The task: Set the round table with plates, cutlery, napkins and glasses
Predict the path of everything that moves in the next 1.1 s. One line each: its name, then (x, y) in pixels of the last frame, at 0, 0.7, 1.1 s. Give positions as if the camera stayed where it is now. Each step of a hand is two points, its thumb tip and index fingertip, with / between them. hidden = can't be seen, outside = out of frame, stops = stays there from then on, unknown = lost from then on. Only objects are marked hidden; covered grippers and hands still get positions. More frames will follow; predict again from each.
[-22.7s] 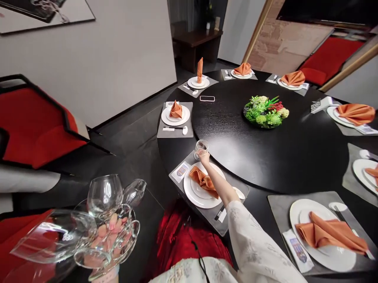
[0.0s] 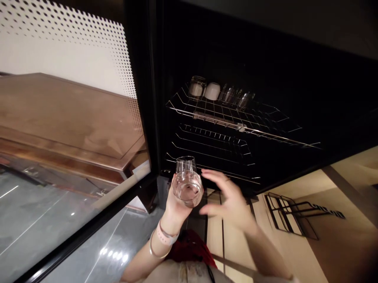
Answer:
small clear glass tumbler: (186, 167) (171, 169) (188, 156)
small clear glass tumbler: (188, 189) (173, 188) (186, 172)
small clear glass tumbler: (197, 87) (200, 71) (182, 230)
left hand: (180, 173)/(188, 175) (165, 176)/(172, 172) (179, 159)/(192, 161)
right hand: (207, 190)/(208, 170) (197, 86)/(198, 67) (204, 224)/(197, 210)

